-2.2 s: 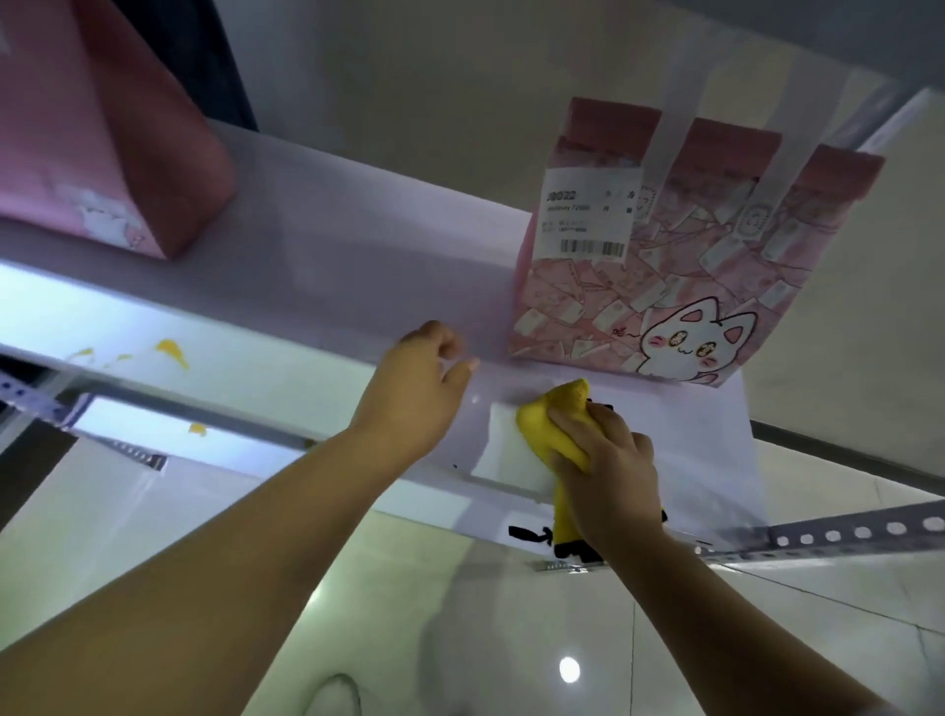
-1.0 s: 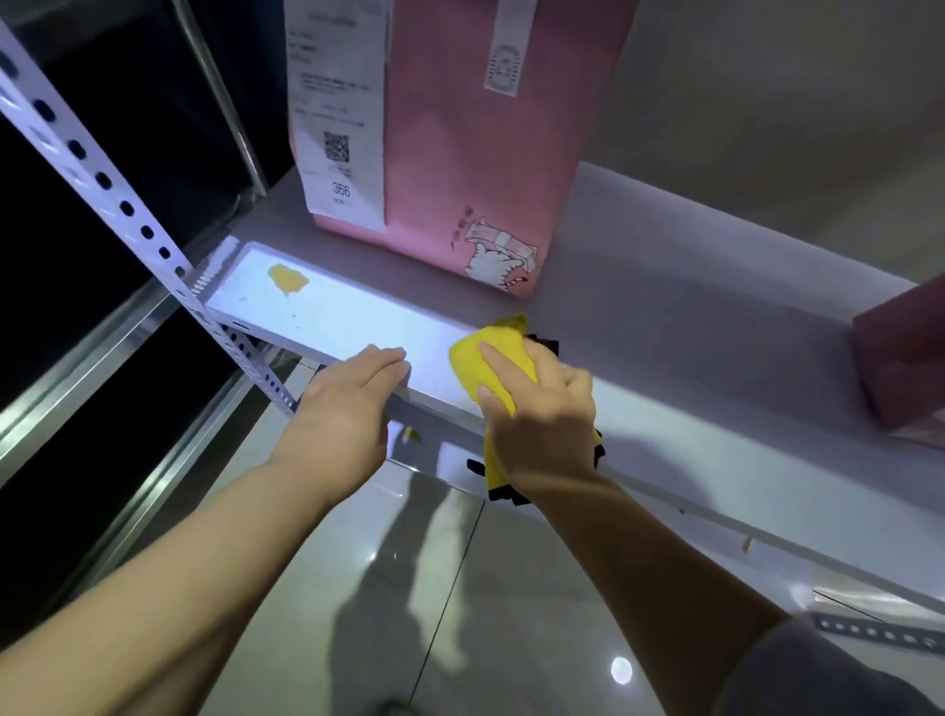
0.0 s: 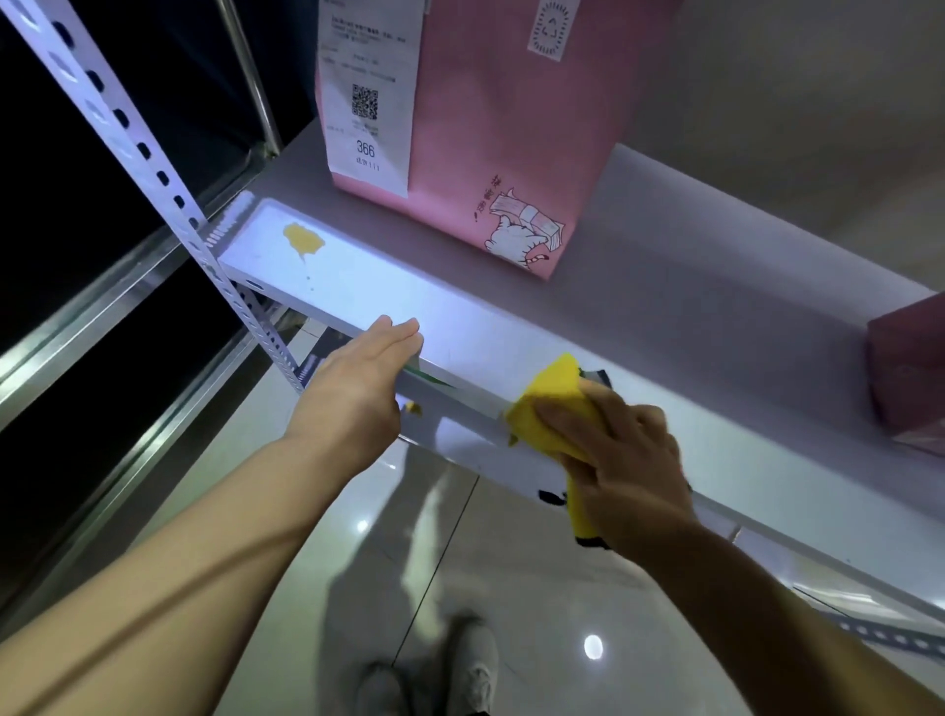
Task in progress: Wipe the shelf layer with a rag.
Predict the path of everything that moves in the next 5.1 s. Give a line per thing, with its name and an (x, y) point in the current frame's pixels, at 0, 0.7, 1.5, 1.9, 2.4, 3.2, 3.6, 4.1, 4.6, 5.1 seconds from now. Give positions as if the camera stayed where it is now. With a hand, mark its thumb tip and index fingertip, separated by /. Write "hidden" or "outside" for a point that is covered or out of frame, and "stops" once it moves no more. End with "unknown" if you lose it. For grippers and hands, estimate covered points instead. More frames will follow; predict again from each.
yellow rag with black trim: (558, 419) (603, 401) (413, 311) (293, 229) (311, 270) (347, 276) (390, 292) (438, 311) (400, 300) (330, 216)
plain pink bag with long receipt: (480, 111) (480, 111) (480, 111) (480, 111) (480, 111) (480, 111) (480, 111) (599, 97) (613, 122) (613, 122)
left hand: (385, 386)/(418, 329) (397, 389)/(420, 333) (271, 353)/(264, 306) (149, 151)/(27, 7) (155, 153)/(87, 48) (174, 233)/(126, 204) (312, 189)/(295, 159) (417, 137)/(421, 133) (305, 240)/(321, 219) (164, 221)/(122, 191)
right hand: (569, 452)/(537, 401) (600, 413)/(586, 380) (419, 310)/(396, 291) (295, 230)/(286, 184) (334, 301)/(286, 273) (350, 292)/(334, 260) (394, 307)/(372, 285) (451, 331)/(430, 318) (403, 309)/(387, 305) (323, 228)/(311, 190)

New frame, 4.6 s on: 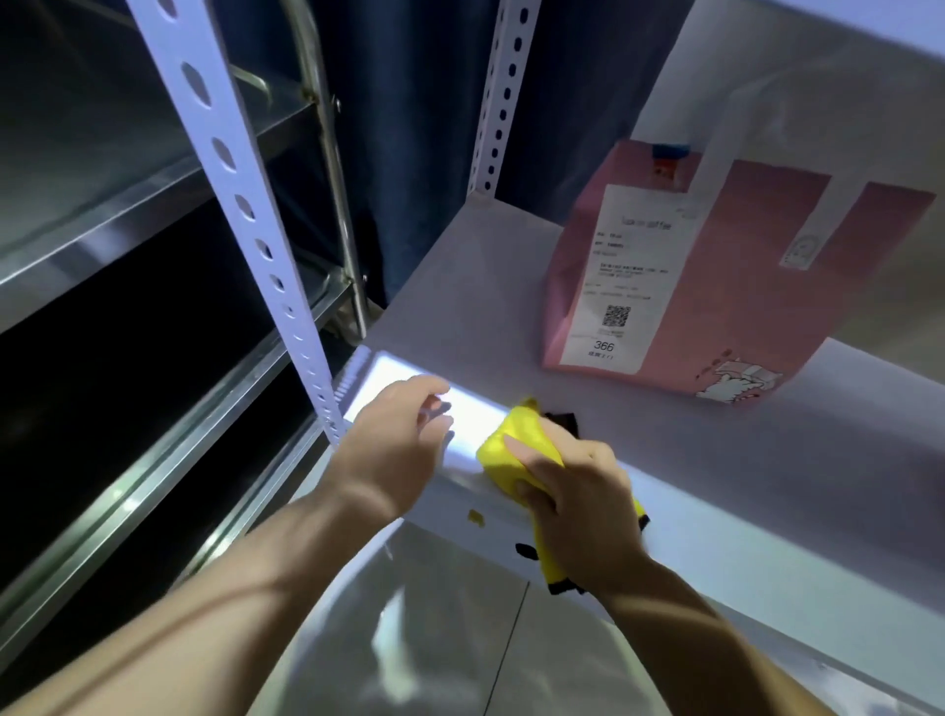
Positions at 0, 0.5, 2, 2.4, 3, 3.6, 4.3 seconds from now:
yellow rag with black trim: (523, 461) (443, 371) (508, 494) (594, 695) (556, 659) (475, 538) (478, 535)
left hand: (441, 412)/(451, 388) (329, 411)/(305, 395) (386, 491)/(365, 434) (487, 695)/(473, 644) (465, 661)/(458, 639) (419, 532)/(418, 510) (402, 539)/(417, 510)
right hand: (529, 472)/(508, 464) (438, 383)/(425, 346) (507, 515)/(492, 472) outside/(580, 671) (557, 666)/(549, 627) (475, 537)/(471, 513) (479, 537)/(473, 513)

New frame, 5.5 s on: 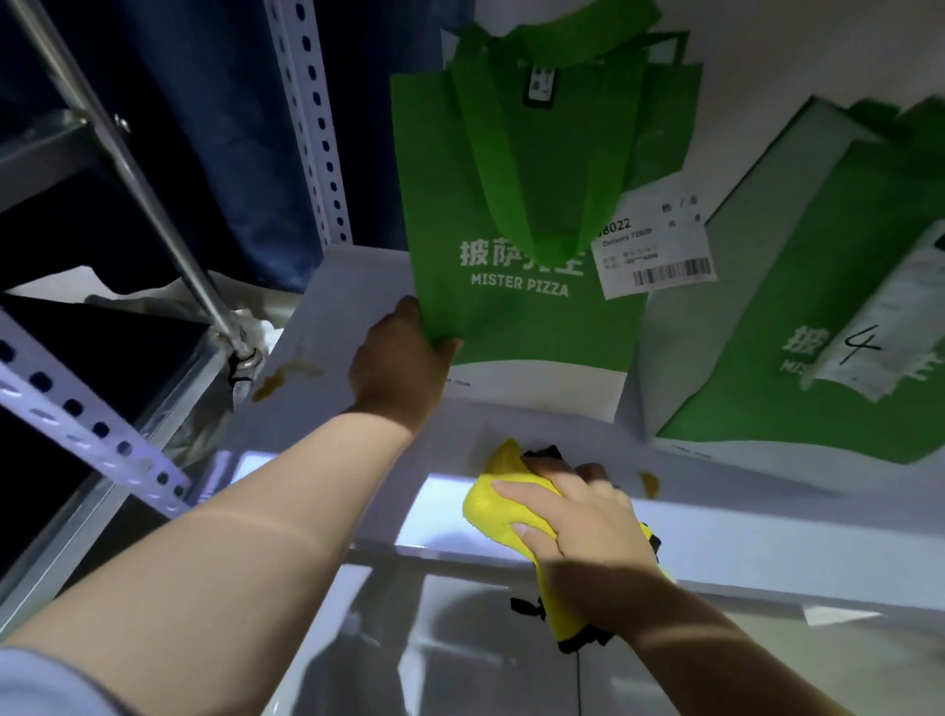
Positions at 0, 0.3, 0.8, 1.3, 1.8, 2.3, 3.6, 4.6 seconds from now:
yellow rag with black trim: (514, 514) (512, 511) (513, 510) (511, 506) (402, 505) (433, 505) (262, 428) (311, 463)
green Mister Pizza bag with barcode tag: (534, 236) (527, 212) (569, 206) (558, 213) stops
left hand: (454, 333)/(423, 318) (446, 302)/(435, 291) (494, 321)/(472, 315) (451, 377)/(433, 356) (324, 514)/(312, 491) (241, 546)/(200, 519) (137, 451)/outside (160, 473)/(12, 417)
right hand: (515, 517)/(491, 475) (516, 512)/(492, 469) (517, 512)/(494, 469) (509, 506)/(486, 464) (403, 511)/(375, 477) (435, 510)/(399, 478) (259, 437)/(238, 418) (309, 469)/(292, 443)

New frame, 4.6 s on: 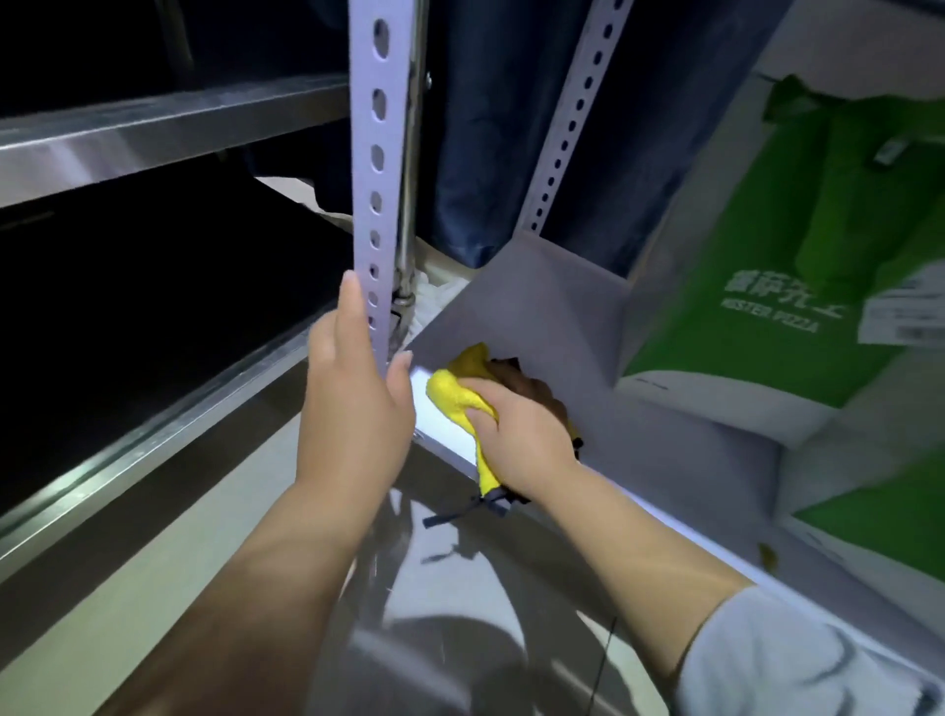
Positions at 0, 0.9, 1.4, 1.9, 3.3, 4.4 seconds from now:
yellow rag with black trim: (470, 399) (638, 557) (853, 638) (913, 692) (778, 543) (725, 583)
green Mister Pizza bag marked 14: (883, 495) (883, 495) (883, 495) outside outside outside
left hand: (406, 349)/(350, 266) (574, 479)/(574, 463) (749, 498)/(756, 479) (898, 513)/(867, 471) (648, 504)/(651, 512) (648, 506)/(638, 515)
right hand: (469, 402)/(459, 376) (645, 569)/(620, 528) (866, 668)/(841, 609) outside/(885, 653) (771, 545)/(766, 505) (720, 586)/(716, 541)

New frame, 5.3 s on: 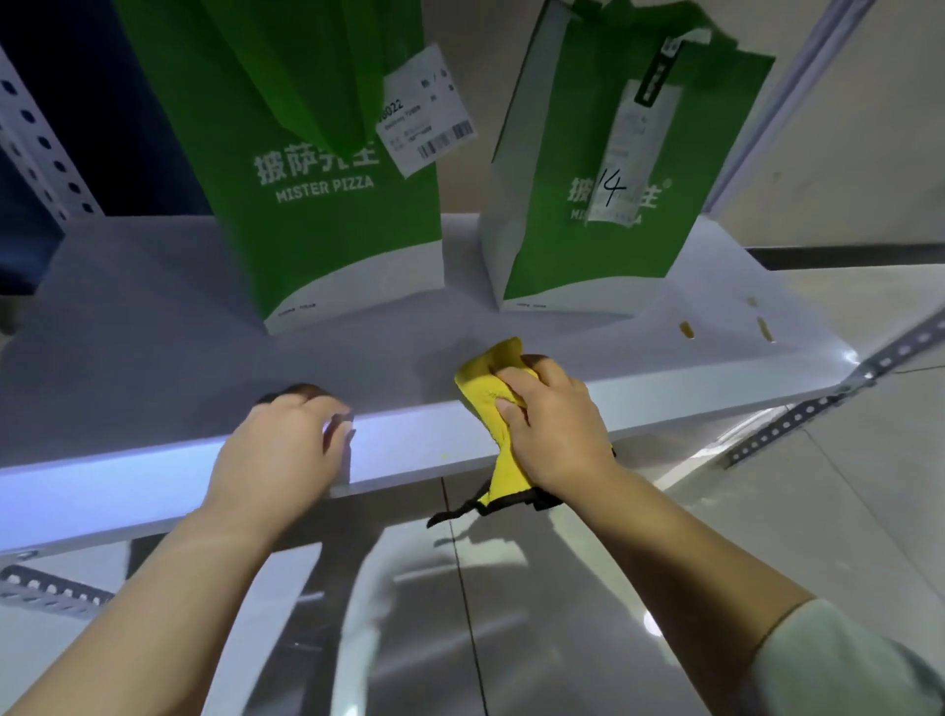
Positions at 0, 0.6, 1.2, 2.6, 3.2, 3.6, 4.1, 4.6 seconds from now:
yellow rag with black trim: (499, 399) (650, 365) (642, 384) (588, 356) (644, 380) (732, 372) (706, 326) (716, 341)
green Mister Pizza bag marked 14: (613, 170) (613, 170) (604, 175) (454, 189) (433, 209) stops
left hand: (346, 420)/(346, 416) (565, 299)/(544, 290) (565, 241)/(521, 215) (401, 248)/(395, 259) (526, 320)/(489, 311) (660, 335)/(627, 320) (633, 370)/(618, 350) (631, 370)/(622, 359)
right hand: (501, 395)/(496, 370) (658, 360)/(636, 340) (643, 386)/(619, 366) (590, 360)/(574, 319) (650, 381)/(635, 340) (740, 382)/(724, 339) (706, 325)/(700, 304) (727, 349)/(710, 318)

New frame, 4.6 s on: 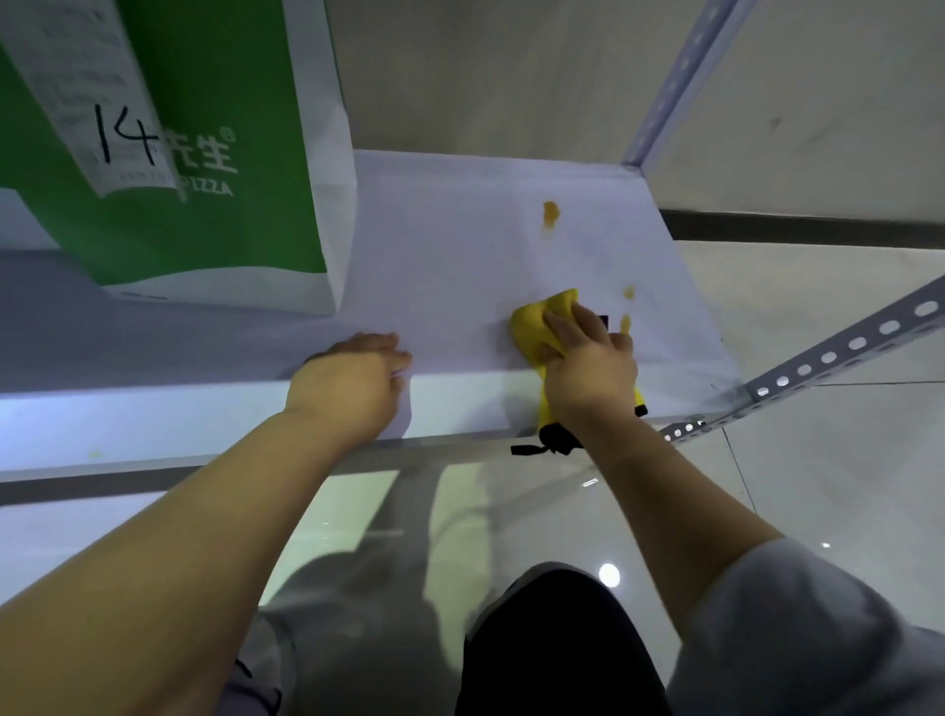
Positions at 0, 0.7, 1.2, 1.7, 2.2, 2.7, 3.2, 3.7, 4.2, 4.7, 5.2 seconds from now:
yellow rag with black trim: (549, 340) (588, 324) (648, 343) (621, 325) (550, 305) (503, 263) (517, 223) (509, 210) (486, 216) (552, 270) (635, 323)
left hand: (397, 369)/(408, 352) (436, 352)/(432, 358) (438, 353)/(433, 354) (467, 319)/(451, 317) (462, 318)/(448, 288) (464, 322)/(446, 285) (466, 324)/(448, 292) (466, 328)/(442, 299) (462, 326)/(445, 289) (457, 325)/(443, 289) (447, 359)/(441, 328)
right hand: (558, 352)/(551, 310) (586, 337)/(581, 296) (655, 352)/(652, 314) (621, 332)/(625, 294) (553, 323)/(551, 278) (503, 282)/(492, 247) (519, 236)/(506, 206) (511, 225)/(498, 194) (497, 227)/(481, 196) (564, 283)/(552, 247) (643, 344)/(638, 302)

